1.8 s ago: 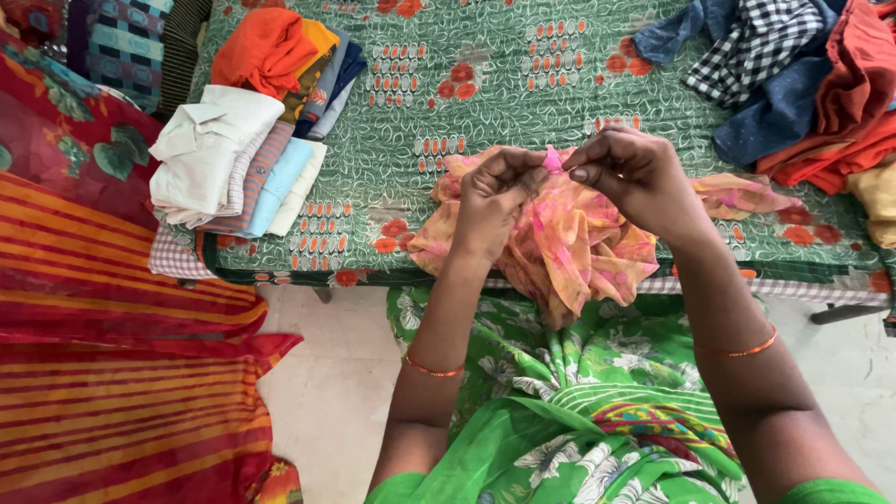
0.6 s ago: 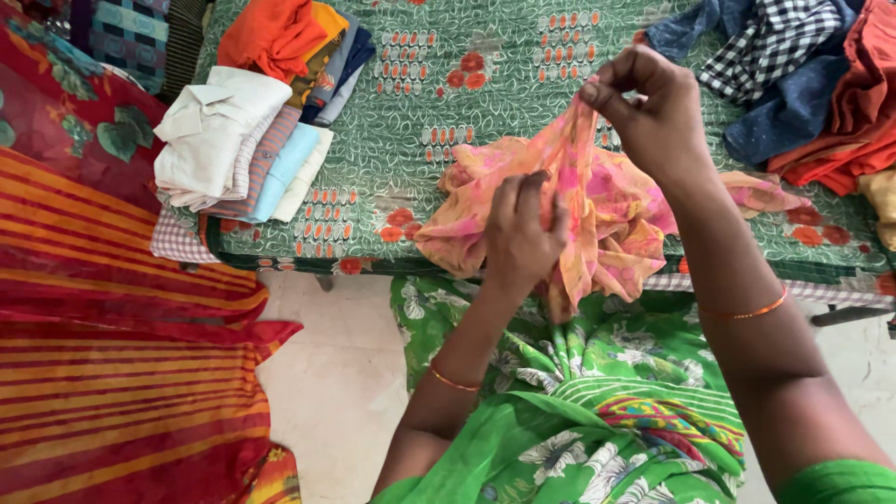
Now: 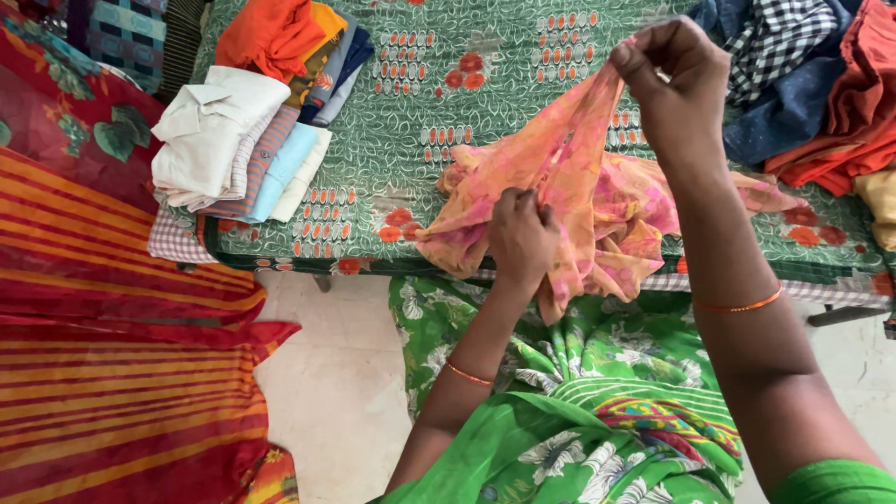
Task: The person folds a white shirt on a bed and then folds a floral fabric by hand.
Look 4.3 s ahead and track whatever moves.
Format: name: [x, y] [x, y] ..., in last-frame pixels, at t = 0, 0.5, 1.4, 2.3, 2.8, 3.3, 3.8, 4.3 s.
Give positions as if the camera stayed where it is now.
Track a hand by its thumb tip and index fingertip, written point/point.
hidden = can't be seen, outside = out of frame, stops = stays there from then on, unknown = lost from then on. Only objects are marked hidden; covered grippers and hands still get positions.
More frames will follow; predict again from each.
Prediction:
left hand: [543, 204]/[534, 195] [475, 187]/[470, 169] [520, 204]/[520, 193] [511, 231]/[518, 221] [572, 235]/[557, 215] [539, 237]/[533, 233] [492, 215]/[488, 211] [532, 190]/[528, 187]
right hand: [619, 49]/[631, 50] [713, 14]/[720, 31] [752, 36]/[753, 56] [737, 50]/[742, 66] [737, 44]/[739, 59] [750, 37]/[755, 55] [745, 62]/[749, 71] [613, 155]/[608, 129]

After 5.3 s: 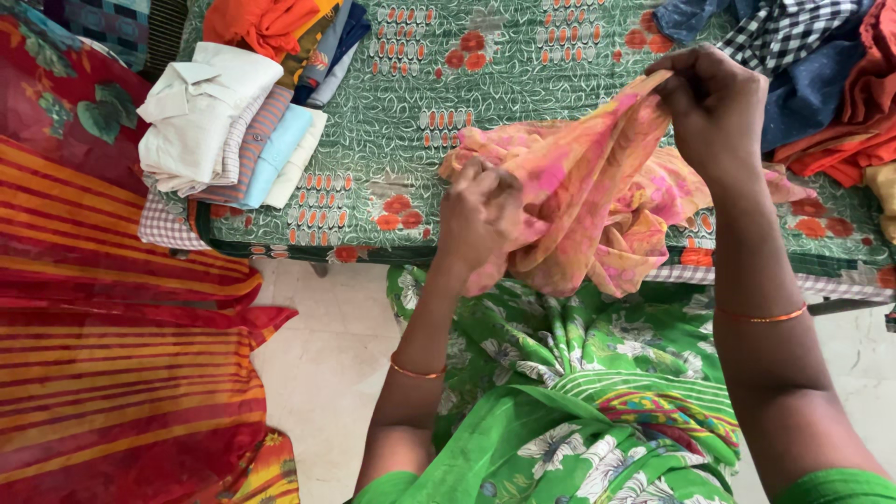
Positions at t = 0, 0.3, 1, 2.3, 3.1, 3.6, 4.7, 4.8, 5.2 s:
peach and pink floral fabric: [581, 196] [580, 193] [578, 191] [588, 185] [582, 164] [585, 183] [594, 180] stops
left hand: [518, 192]/[511, 190] [535, 160]/[499, 163] [523, 213]/[519, 199] [569, 261]/[551, 219] [444, 162]/[422, 118] [511, 232]/[519, 213] [556, 189]/[568, 173] [571, 170]/[575, 144] [540, 155]/[538, 143]
right hand: [670, 83]/[659, 76] [650, 87]/[641, 85] [671, 76]/[660, 75] [748, 44]/[739, 40] [821, 53]/[818, 47] [778, 82]/[764, 76] [811, 79]/[812, 75] [796, 88]/[799, 87] [806, 86]/[808, 83]

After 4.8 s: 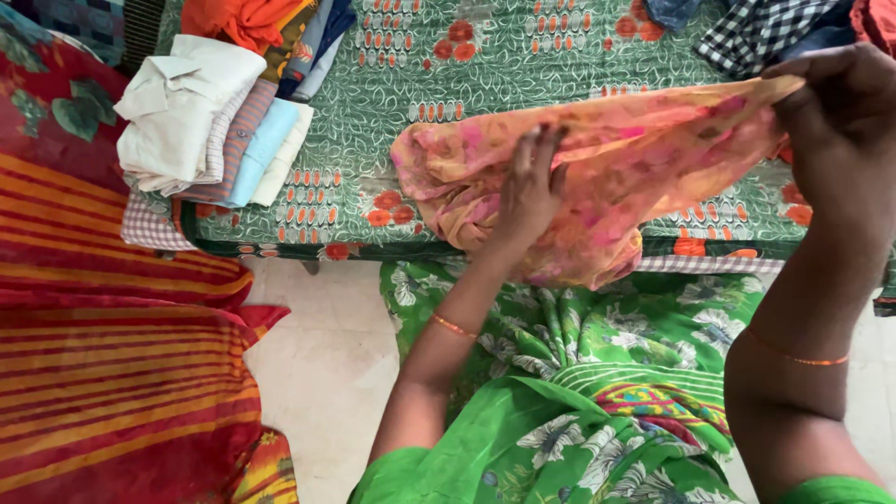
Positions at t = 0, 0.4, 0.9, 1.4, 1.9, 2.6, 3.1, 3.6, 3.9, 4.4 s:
peach and pink floral fabric: [588, 175] [588, 176] [581, 172] [591, 170] [594, 171] [600, 169] [600, 171] [593, 190] [595, 183] [596, 192]
left hand: [564, 166]/[568, 139] [532, 150]/[530, 138] [528, 160]/[529, 147] [533, 146]/[532, 138] [476, 149]/[473, 143] [569, 230]/[561, 216] [566, 224]/[557, 212] [535, 215]/[533, 205] [588, 242]/[571, 234] [486, 175]/[482, 156]
right hand: [790, 81]/[793, 80] [800, 79]/[801, 76] [811, 79]/[807, 77] [828, 78]/[822, 76] [835, 57]/[832, 50] [850, 41]/[845, 39] [841, 45]/[844, 43] [786, 82]/[784, 74] [805, 68]/[806, 64] [796, 96]/[794, 87]

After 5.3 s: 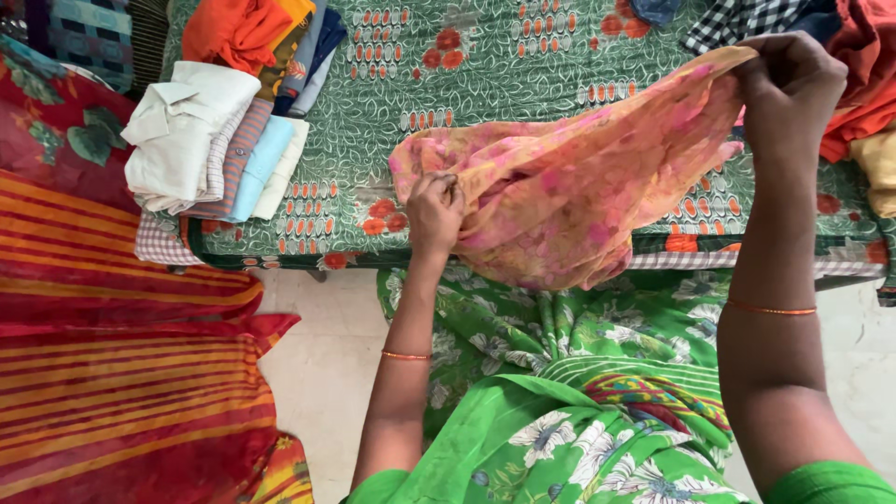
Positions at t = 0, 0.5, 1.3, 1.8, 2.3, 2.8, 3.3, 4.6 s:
peach and pink floral fabric: [574, 185] [574, 180] [571, 181] [571, 182] [560, 188] [543, 198] [541, 195] [575, 164]
left hand: [459, 186]/[454, 178] [463, 173]/[460, 151] [466, 205]/[468, 187] [445, 212]/[453, 201] [449, 209]/[450, 201] [503, 198]/[511, 190] [529, 218]/[523, 194] [455, 168]/[456, 153]
right hand: [748, 56]/[744, 51] [755, 44]/[752, 40] [751, 48]/[751, 45] [742, 51]/[738, 43] [721, 74]/[716, 59] [538, 207]/[529, 180] [584, 150]/[583, 143] [765, 83]/[762, 79]

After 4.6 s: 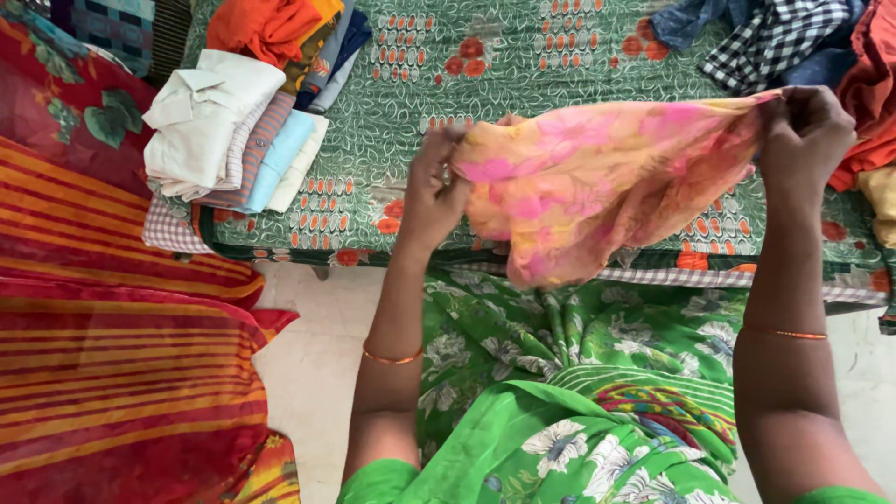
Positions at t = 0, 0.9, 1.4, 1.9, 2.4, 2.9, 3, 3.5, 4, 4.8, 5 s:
peach and pink floral fabric: [595, 175] [597, 177] [597, 184] [603, 184] [608, 171] [606, 189] [610, 184] [615, 183] [603, 186] [585, 149] [568, 183]
left hand: [481, 170]/[484, 155] [478, 136]/[481, 114] [500, 171]/[502, 157] [602, 184]/[596, 168] [475, 90]/[474, 85] [499, 157]/[492, 154] [543, 190]/[537, 181] [467, 156]/[472, 153] [425, 156]/[432, 156] [402, 117]/[413, 140] [523, 203]/[516, 208]
right hand: [783, 110]/[780, 106] [822, 103]/[823, 105] [776, 113]/[775, 115] [767, 113]/[771, 119] [823, 100]/[825, 100] [814, 90]/[818, 88] [811, 86]/[814, 88] [856, 79]/[863, 82] [826, 86]/[824, 75] unknown

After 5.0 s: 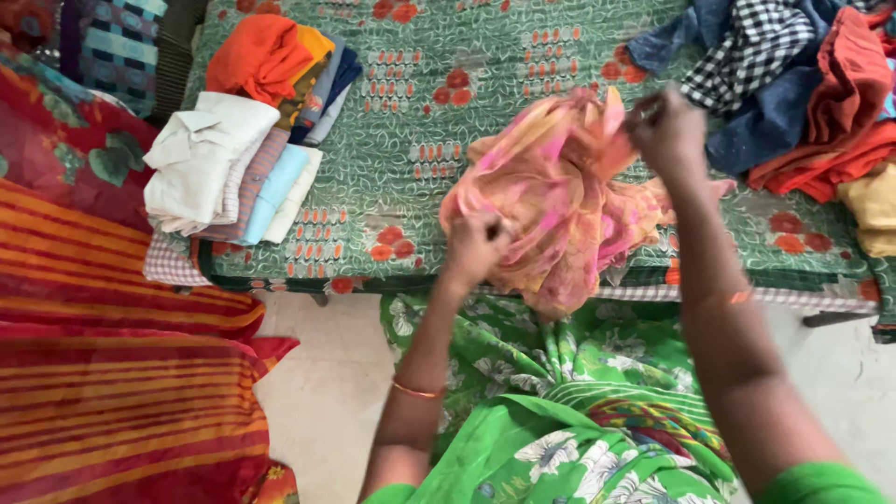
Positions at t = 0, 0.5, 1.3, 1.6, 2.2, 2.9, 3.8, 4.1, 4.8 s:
peach and pink floral fabric: [553, 203] [545, 192] [547, 190] [550, 194] [550, 191] [585, 211] [579, 220] stops
left hand: [509, 224]/[503, 230] [575, 205]/[572, 203] [570, 208]/[560, 191] [557, 217]/[561, 190] [589, 222]/[581, 207] [470, 229]/[469, 231] [452, 223]/[444, 216] [442, 214]/[428, 214] [432, 192]/[440, 187]
right hand: [629, 117]/[647, 103] [581, 193]/[583, 186] [574, 203]/[575, 193] [574, 208]/[571, 196] [588, 218]/[585, 208] [849, 170]/[846, 163] [818, 152]/[813, 157] [810, 155]/[806, 157] [777, 167]/[780, 163]

